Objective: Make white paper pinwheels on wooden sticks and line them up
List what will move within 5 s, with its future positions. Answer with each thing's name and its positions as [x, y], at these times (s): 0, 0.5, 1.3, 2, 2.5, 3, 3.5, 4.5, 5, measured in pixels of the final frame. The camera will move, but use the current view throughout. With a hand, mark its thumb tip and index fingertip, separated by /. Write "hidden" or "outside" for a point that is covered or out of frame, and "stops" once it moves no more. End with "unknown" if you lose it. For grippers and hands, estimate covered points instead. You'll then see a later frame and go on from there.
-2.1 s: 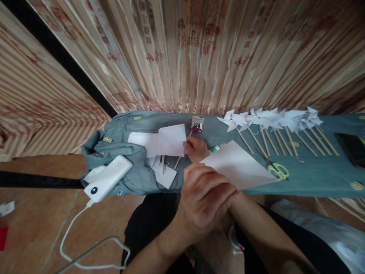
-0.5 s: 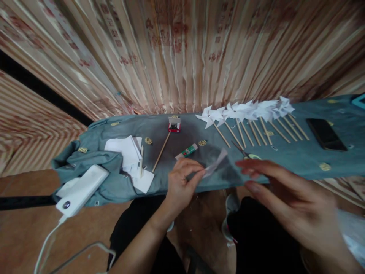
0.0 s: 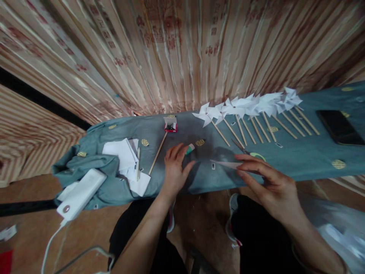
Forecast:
creased white paper square: [229, 164] [210, 160] [211, 167] [215, 168] [211, 169] [212, 169] [213, 169] [213, 170] [205, 167]
green and white glue stick: [185, 152] [171, 148] stops
left hand: [194, 162]/[191, 149] [169, 153]/[172, 143] [198, 168]/[205, 166] [210, 180]/[216, 168] [214, 194]/[217, 179] [212, 195]/[217, 178] [211, 193]/[217, 179] [198, 190]/[204, 176] [200, 189]/[207, 175]
right hand: [240, 174]/[237, 173] [220, 174]/[211, 170] [227, 174]/[219, 171] [223, 169]/[221, 169] [220, 168]/[221, 170] [224, 168]/[225, 170] [219, 173]/[222, 165] [225, 176]/[226, 173] [213, 166]/[212, 164]

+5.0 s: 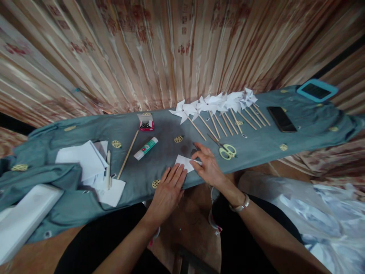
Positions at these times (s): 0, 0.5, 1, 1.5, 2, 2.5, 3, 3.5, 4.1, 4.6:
creased white paper square: [185, 164] [186, 164] [184, 167] [183, 167] [181, 167] [177, 165] [180, 166] [180, 166] [186, 170] [184, 162]
left hand: [181, 187]/[187, 171] [177, 186]/[184, 173] [170, 188]/[174, 182] [171, 186]/[172, 184] [171, 181]/[171, 176] [168, 166]/[167, 155] [174, 169]/[173, 155] [175, 169]/[174, 154] [168, 178]/[182, 171] [178, 170]/[178, 167]
right hand: [192, 161]/[191, 159] [195, 163]/[197, 151] [202, 162]/[198, 154] [199, 157]/[194, 151] [188, 163]/[186, 162] [187, 166]/[186, 165] [193, 167]/[188, 167] [189, 177]/[182, 175] [198, 177]/[192, 176] [195, 165]/[191, 166]

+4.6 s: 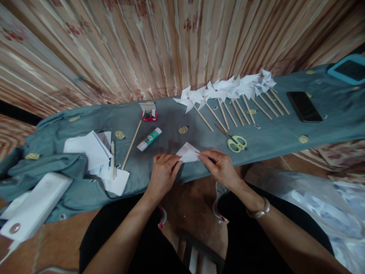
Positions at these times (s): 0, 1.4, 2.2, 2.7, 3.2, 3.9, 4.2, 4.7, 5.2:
creased white paper square: [188, 154] [187, 153] [188, 153] [189, 154] [188, 155] [186, 154] [182, 148] [179, 147] [183, 145]
left hand: [181, 162]/[182, 159] [197, 179]/[195, 159] [193, 179]/[192, 159] [179, 178]/[179, 162] [172, 180]/[172, 164] [173, 182]/[168, 164] [158, 163]/[161, 156] [173, 146]/[173, 144] [176, 141]/[172, 139]
right hand: [200, 157]/[196, 158] [196, 153]/[197, 146] [203, 156]/[199, 146] [208, 157]/[203, 146] [210, 158]/[203, 151] [198, 158]/[196, 156] [199, 158]/[194, 156] [197, 159]/[191, 149] [229, 148]/[227, 141]

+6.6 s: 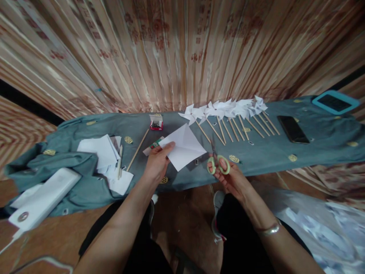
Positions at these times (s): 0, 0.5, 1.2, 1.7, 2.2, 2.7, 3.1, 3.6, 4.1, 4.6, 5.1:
creased white paper square: [182, 147] [193, 163] [183, 147] [172, 140] [174, 141] stops
green-handled scissors: [216, 158] [216, 157] [214, 159] [190, 181] stops
left hand: [177, 144]/[175, 142] [191, 156]/[188, 156] [180, 146]/[176, 144] [170, 142]/[165, 137] [172, 143]/[167, 140] stops
right hand: [216, 161]/[210, 158] [207, 165]/[207, 153] [210, 161]/[203, 158] [186, 192]/[180, 180] [183, 191]/[179, 181] [183, 190]/[180, 181] stops

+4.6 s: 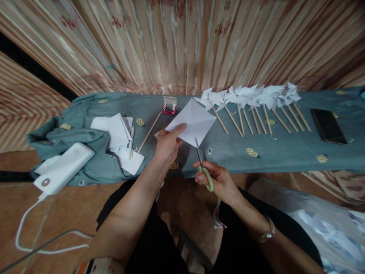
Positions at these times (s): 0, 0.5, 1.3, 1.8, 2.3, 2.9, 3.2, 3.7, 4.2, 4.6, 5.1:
creased white paper square: [192, 123] [193, 123] [194, 124] [196, 126] [197, 127] [198, 129] [198, 130] [199, 130] stops
left hand: [189, 126]/[183, 122] [190, 125]/[184, 122] [191, 127]/[186, 123] [192, 129]/[186, 124] [193, 130]/[188, 127] [195, 131]/[190, 128] [195, 131]/[190, 128] [196, 132]/[191, 129] stops

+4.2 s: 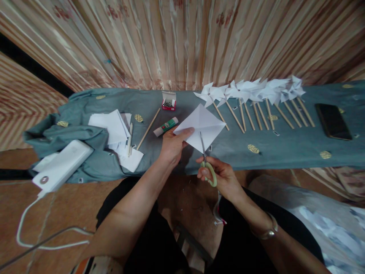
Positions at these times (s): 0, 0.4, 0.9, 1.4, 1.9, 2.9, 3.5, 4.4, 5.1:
creased white paper square: [200, 127] [200, 127] [200, 128] [200, 128] [200, 128] [192, 133] [206, 146] [201, 130] [180, 120]
green-handled scissors: [205, 161] [205, 161] [205, 161] [205, 161] [205, 161] [234, 149] [230, 146] [224, 137] [199, 164]
left hand: [197, 129]/[191, 126] [197, 129]/[191, 127] [197, 129]/[191, 126] [196, 130]/[191, 127] [196, 129]/[191, 127] [188, 133]/[184, 129] [204, 142]/[201, 141] [205, 138]/[200, 137] [185, 126]/[180, 123]
right hand: [200, 169]/[197, 163] [199, 169]/[197, 164] [200, 169]/[197, 164] [199, 168]/[198, 164] [199, 168]/[198, 165] [220, 157]/[222, 149] [215, 156]/[221, 145] [208, 143]/[212, 136] [193, 172]/[189, 164]

